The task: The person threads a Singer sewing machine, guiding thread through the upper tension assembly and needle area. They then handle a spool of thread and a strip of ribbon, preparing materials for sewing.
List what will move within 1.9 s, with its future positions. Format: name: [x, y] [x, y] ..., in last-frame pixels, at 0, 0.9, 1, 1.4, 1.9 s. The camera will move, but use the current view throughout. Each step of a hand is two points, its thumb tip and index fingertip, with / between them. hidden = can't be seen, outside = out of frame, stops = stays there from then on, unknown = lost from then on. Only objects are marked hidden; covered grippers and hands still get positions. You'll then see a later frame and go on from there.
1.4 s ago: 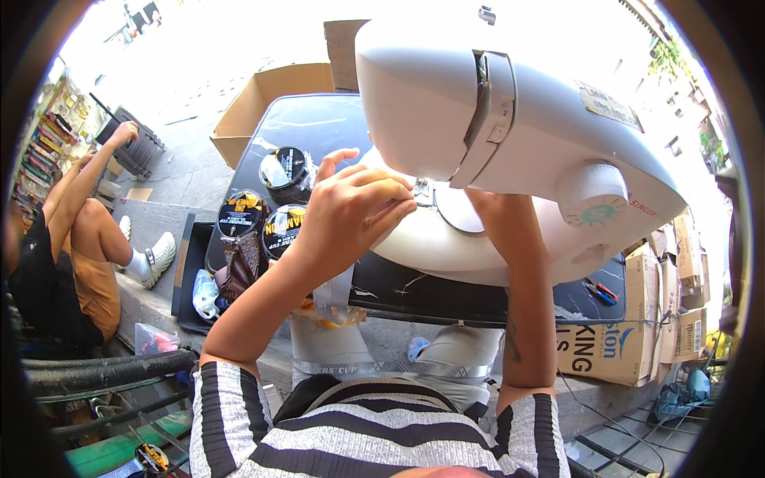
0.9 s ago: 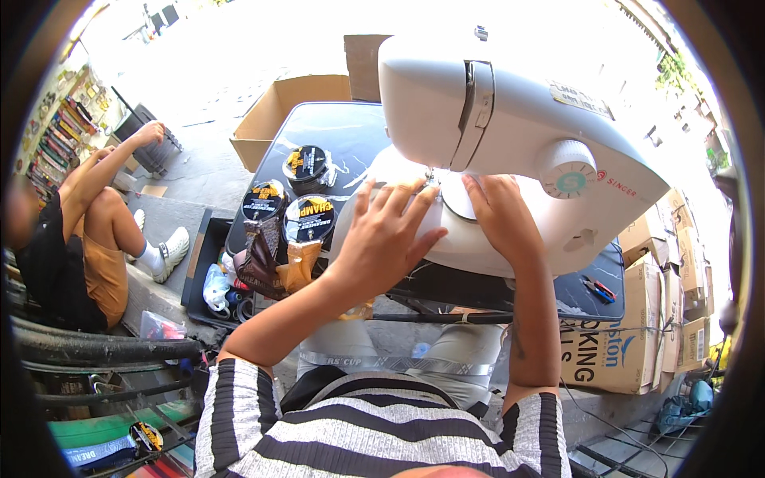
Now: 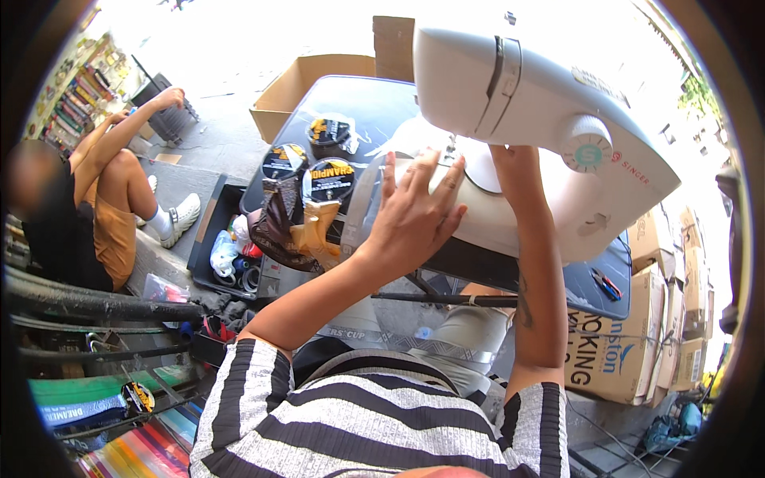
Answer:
right hand: [485, 128]/[489, 116] [488, 132]/[493, 125] [490, 131]/[496, 125] [488, 131]/[493, 123] [498, 185]/[505, 165]

